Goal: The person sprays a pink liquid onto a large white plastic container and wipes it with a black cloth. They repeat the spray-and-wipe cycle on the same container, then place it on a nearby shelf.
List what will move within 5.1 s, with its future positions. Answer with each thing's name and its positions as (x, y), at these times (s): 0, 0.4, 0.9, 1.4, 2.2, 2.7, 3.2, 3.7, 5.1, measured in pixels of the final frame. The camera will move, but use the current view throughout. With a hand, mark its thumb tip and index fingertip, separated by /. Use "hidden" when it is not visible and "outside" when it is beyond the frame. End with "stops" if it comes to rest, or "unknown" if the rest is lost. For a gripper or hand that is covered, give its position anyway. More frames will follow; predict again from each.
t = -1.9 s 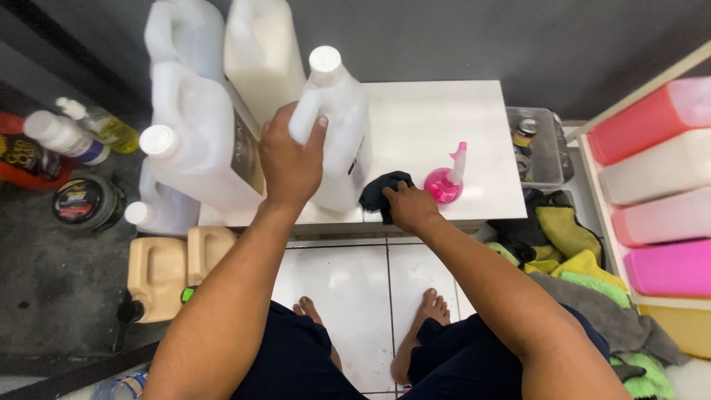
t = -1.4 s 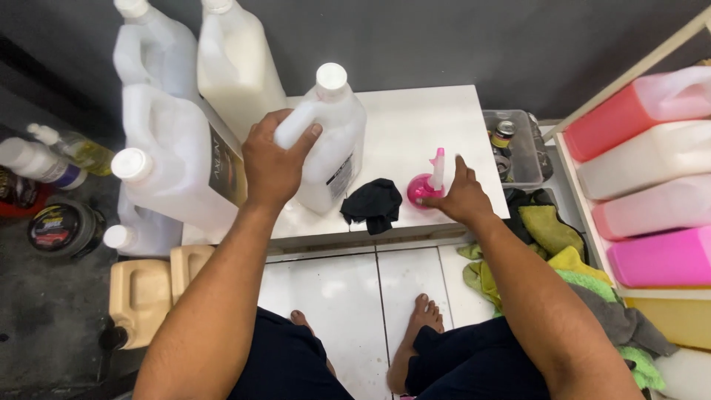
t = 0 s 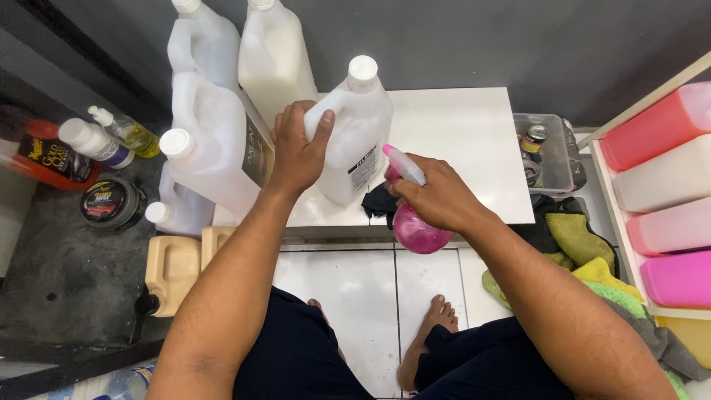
black cloth: (379, 202) (379, 202) (379, 202) (379, 202) (379, 202) (379, 202) (379, 202) (384, 195) (368, 115)
pink spray bottle: (417, 213) (415, 222) (422, 213) (410, 220) (411, 218) (441, 177) (449, 175) stops
right hand: (395, 185)/(392, 184) (392, 196)/(391, 199) (402, 186)/(403, 189) (387, 197)/(386, 197) (392, 196)/(387, 192) (438, 170)/(449, 164) (436, 159)/(458, 141) (404, 198)/(409, 172) (372, 130)/(373, 113)

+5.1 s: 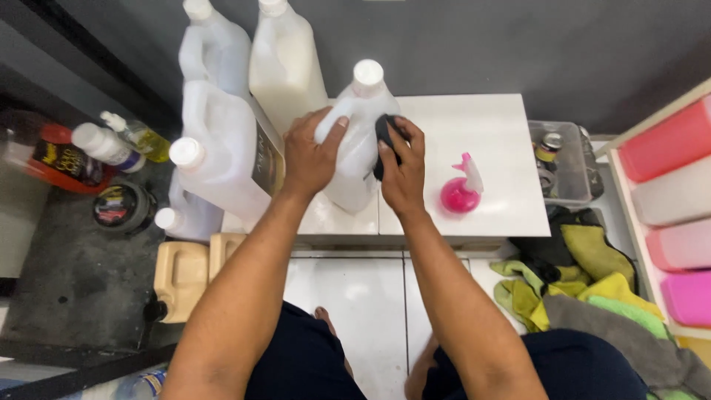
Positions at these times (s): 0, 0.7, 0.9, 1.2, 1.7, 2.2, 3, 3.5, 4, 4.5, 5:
large translucent white plastic jug: (358, 139) (360, 133) (366, 125) (366, 124) (356, 142) (366, 121) (358, 141) (362, 140) (363, 128) (366, 118) (361, 138)
black cloth: (384, 139) (369, 142) (369, 139) (385, 141) (381, 146) (381, 137) (403, 101) (420, 99) (401, 124) (396, 135) (418, 121)
left hand: (345, 117)/(339, 114) (346, 111)/(349, 110) (347, 109)/(349, 108) (349, 112)/(349, 108) (348, 111)/(349, 105) (353, 113)/(353, 109) stops
right hand: (384, 143)/(385, 124) (369, 153)/(357, 141) (360, 154)/(349, 143) (343, 156)/(336, 150) (375, 150)/(373, 136) (344, 162)/(346, 135) (379, 125)/(389, 102) (401, 110)/(409, 97) (352, 149)/(356, 123) (340, 158)/(338, 143) (389, 138)/(404, 118)

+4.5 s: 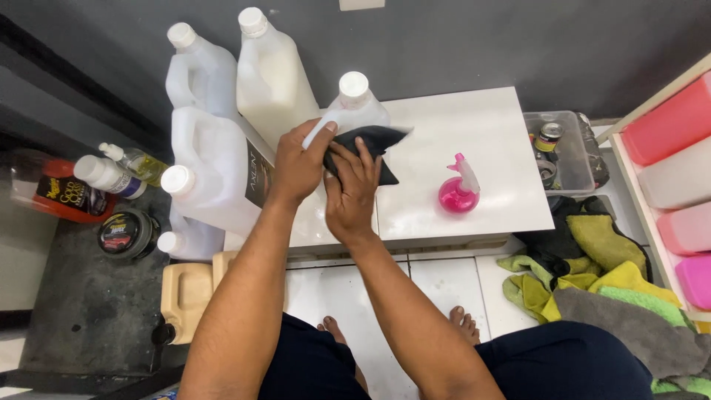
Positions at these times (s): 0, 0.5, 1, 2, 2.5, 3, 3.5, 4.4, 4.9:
large translucent white plastic jug: (350, 128) (347, 149) (347, 147) (352, 151) (340, 154) (346, 146) (352, 149) (344, 141) (343, 135)
black cloth: (370, 148) (384, 134) (386, 126) (369, 80) (366, 111) (377, 127) (385, 104) (376, 134) (366, 154)
right hand: (328, 170)/(326, 154) (376, 145)/(391, 123) (382, 136)/(397, 114) (375, 74)/(373, 69) (351, 122)/(347, 108) (385, 130)/(380, 127) (387, 98)/(391, 90) (359, 155)/(350, 147) (341, 180)/(336, 166)

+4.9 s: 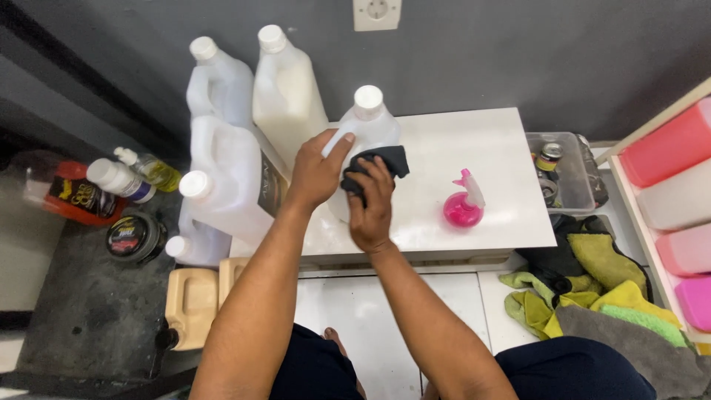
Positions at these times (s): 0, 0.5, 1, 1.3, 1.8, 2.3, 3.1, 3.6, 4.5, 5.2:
large translucent white plastic jug: (358, 147) (354, 163) (358, 161) (360, 162) (361, 158) (358, 156) (354, 153) (354, 162) (356, 165) (358, 170)
black cloth: (378, 166) (352, 150) (368, 130) (375, 182) (371, 184) (377, 152) (405, 173) (404, 183) (399, 197) (395, 224)
left hand: (351, 134)/(355, 136) (354, 133)/(357, 135) (354, 135)/(358, 136) (349, 137)/(353, 140) (351, 132)/(356, 137) (357, 140)/(339, 114) (353, 131)/(351, 129) (349, 131)/(350, 133) stops
right hand: (353, 190)/(349, 176) (380, 161)/(378, 140) (404, 142)/(409, 118) (394, 167)/(394, 171) (385, 180)/(391, 175) (378, 166)/(377, 142) (360, 186)/(368, 155) (380, 192)/(396, 173) (390, 198)/(396, 195) (379, 230)/(386, 220)

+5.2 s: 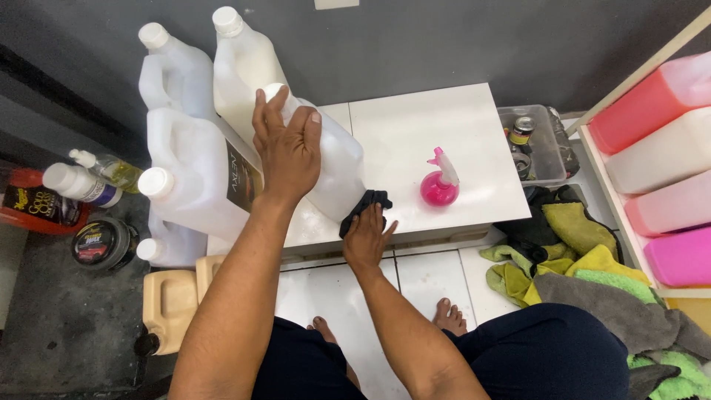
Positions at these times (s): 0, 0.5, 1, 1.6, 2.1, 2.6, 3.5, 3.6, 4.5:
large translucent white plastic jug: (328, 156) (322, 156) (318, 155) (317, 159) (319, 159) (321, 167) (312, 166) stops
black cloth: (366, 208) (370, 224) stops
pink spray bottle: (440, 183) (440, 183) (423, 186) (414, 276) (410, 275) (410, 268) (396, 262) (395, 260) (361, 254)
left hand: (314, 116)/(317, 120) (306, 125)/(294, 99) (304, 129)/(288, 111) (294, 129)/(292, 115) (293, 130)/(293, 112) (333, 148)/(314, 120) (279, 124)/(259, 119) (278, 128)/(258, 120) (262, 129)/(255, 125)
right hand: (359, 216)/(366, 205) (401, 202)/(417, 204) (418, 169)/(448, 147) (394, 259)/(386, 247) (390, 249)/(386, 242) (398, 244)/(385, 235) (376, 225)/(370, 222) (374, 221)/(371, 221) (346, 211)/(342, 213)

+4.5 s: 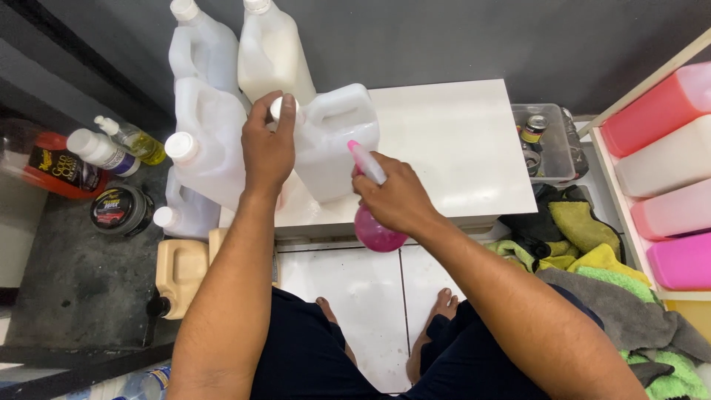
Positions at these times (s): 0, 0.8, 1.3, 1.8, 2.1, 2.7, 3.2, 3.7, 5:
black cloth: (383, 195) (383, 195) (383, 195) (383, 195) (383, 195) (382, 189) (396, 193) (418, 171) (397, 158)
pink spray bottle: (378, 211) (389, 226) (404, 192) (414, 146) (409, 136) stops
left hand: (287, 98)/(279, 96) (288, 103)/(283, 108) (304, 106)/(270, 94) (313, 106)/(279, 87) (308, 99)/(273, 81) (304, 100)/(250, 79) (393, 189)/(392, 167) (363, 194)/(369, 182) (389, 169)/(372, 143)
right hand: (361, 182)/(357, 185) (370, 199)/(372, 197) (398, 170)/(400, 152) (412, 139)/(408, 131) (409, 134)/(404, 128) (379, 188)/(388, 189) (388, 172)/(392, 167) (438, 151)/(435, 154) (398, 162)/(389, 157)

